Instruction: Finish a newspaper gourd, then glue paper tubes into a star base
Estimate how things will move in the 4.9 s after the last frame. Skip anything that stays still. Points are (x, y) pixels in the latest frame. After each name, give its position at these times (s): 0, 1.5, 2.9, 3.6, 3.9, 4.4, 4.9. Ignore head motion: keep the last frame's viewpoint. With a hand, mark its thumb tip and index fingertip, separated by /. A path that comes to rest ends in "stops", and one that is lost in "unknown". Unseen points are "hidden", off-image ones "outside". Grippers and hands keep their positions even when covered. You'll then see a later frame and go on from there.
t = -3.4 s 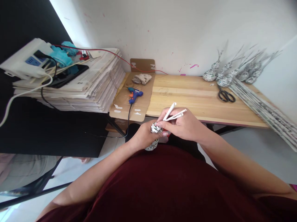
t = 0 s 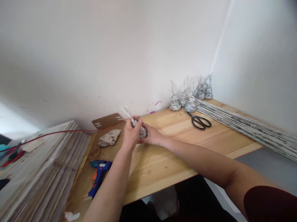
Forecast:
woven newspaper gourd: (140, 129) (143, 129) (142, 131) (142, 128) (143, 125) (145, 127) (148, 129)
left hand: (142, 120)/(138, 117) (146, 130)/(142, 124) (143, 129)/(139, 119) (144, 130)/(141, 121) (137, 124)/(138, 122) (148, 134)/(145, 125) (149, 136)/(146, 123)
right hand: (137, 143)/(138, 128) (141, 139)/(141, 131) (140, 143)/(141, 131) (142, 139)/(142, 129) (144, 133)/(146, 124) (146, 128)/(144, 125) (145, 129)/(146, 123)

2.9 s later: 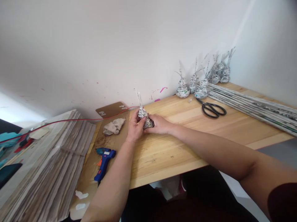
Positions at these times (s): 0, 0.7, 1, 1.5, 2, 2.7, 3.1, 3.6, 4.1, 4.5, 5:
woven newspaper gourd: (146, 120) (146, 117) (146, 114) (149, 115) (152, 118) (152, 117) (151, 114) (149, 114) (146, 114) stops
left hand: (147, 117)/(142, 108) (148, 118)/(144, 110) (140, 113)/(141, 111) (152, 123)/(148, 113) (153, 126)/(149, 112) (156, 126)/(151, 111) (153, 123)/(152, 114) (149, 121)/(149, 114) (146, 119)/(146, 112) (147, 117)/(147, 113) (149, 120)/(143, 111)
right hand: (144, 132)/(144, 120) (146, 128)/(146, 118) (147, 122)/(150, 113) (150, 116)/(148, 114) (149, 118)/(150, 112) (148, 117)/(149, 112) (147, 124)/(148, 115) (147, 123)/(147, 112) (148, 122)/(148, 116) (148, 124)/(148, 117) (150, 126)/(147, 113)

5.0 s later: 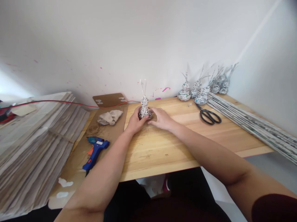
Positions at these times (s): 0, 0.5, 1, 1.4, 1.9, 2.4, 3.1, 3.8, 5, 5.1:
woven newspaper gourd: (144, 109) (145, 110) (142, 109) (151, 112) (153, 109) (147, 110) (141, 107) (144, 108) stops
left hand: (148, 116)/(143, 107) (150, 116)/(141, 106) (149, 114)/(145, 109) (151, 118)/(142, 105) (149, 114)/(147, 109) (151, 116)/(146, 108) (136, 103)/(144, 103) (140, 105)/(147, 104) stops
right hand: (148, 122)/(147, 109) (151, 115)/(148, 109) (151, 113)/(148, 108) (157, 111)/(151, 108) (157, 107)/(153, 105) (156, 110)/(150, 109) (145, 118)/(148, 102) (146, 115)/(150, 104) (146, 117)/(152, 108) (147, 115)/(153, 109)

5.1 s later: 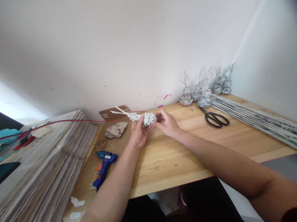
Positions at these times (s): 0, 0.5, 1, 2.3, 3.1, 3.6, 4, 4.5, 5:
woven newspaper gourd: (146, 119) (145, 120) (144, 122) (147, 122) (152, 122) (153, 122) (151, 123) (152, 125) (168, 103)
left hand: (144, 116)/(145, 115) (143, 117)/(141, 112) (142, 117)/(137, 114) (155, 128)/(147, 116) (146, 119)/(147, 116) (142, 118)/(145, 118) (145, 122)/(146, 121) (148, 124)/(148, 120) (150, 124)/(149, 120)
right hand: (151, 125)/(156, 118) (149, 131)/(153, 117) (149, 128)/(153, 119) (151, 132)/(149, 118) (150, 132)/(150, 120) (149, 135)/(150, 119) (148, 135)/(150, 119) (148, 132)/(151, 122) (165, 105)/(169, 104)

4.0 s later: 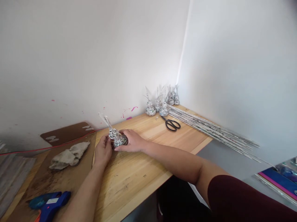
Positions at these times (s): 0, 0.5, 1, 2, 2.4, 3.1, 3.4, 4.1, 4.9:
woven newspaper gourd: (117, 138) (119, 140) (135, 115) (138, 112) stops
left hand: (112, 137)/(113, 136) (115, 140)/(115, 135) (117, 139)/(117, 135) (119, 139)/(120, 137) (119, 139)/(120, 137) (118, 139)/(120, 139) (119, 139)/(119, 141) (120, 140)/(119, 142) (117, 141)/(114, 144)
right hand: (115, 151)/(117, 133) (115, 148)/(118, 136) (133, 117)/(136, 115) (137, 118)/(138, 113) (138, 116)/(139, 110) (148, 125)/(147, 126) (168, 116)/(167, 115) (164, 116)/(163, 113) (133, 136)/(132, 137)

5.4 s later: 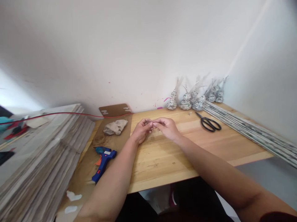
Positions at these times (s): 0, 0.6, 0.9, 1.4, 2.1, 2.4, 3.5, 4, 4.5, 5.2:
left hand: (155, 123)/(151, 122) (155, 127)/(152, 124) (156, 128)/(153, 125) (154, 126)/(152, 123) (156, 127)/(153, 124) (151, 123)/(150, 121) (142, 114)/(138, 116) (60, 187)/(72, 187) outside outside
right hand: (153, 124)/(152, 123) (155, 126)/(155, 127) (155, 127)/(157, 128) (155, 125)/(155, 125) (155, 126)/(155, 127) (154, 128)/(155, 129) (162, 128)/(153, 127) (158, 174)/(149, 169) (166, 191)/(162, 191) (154, 182)/(156, 184)

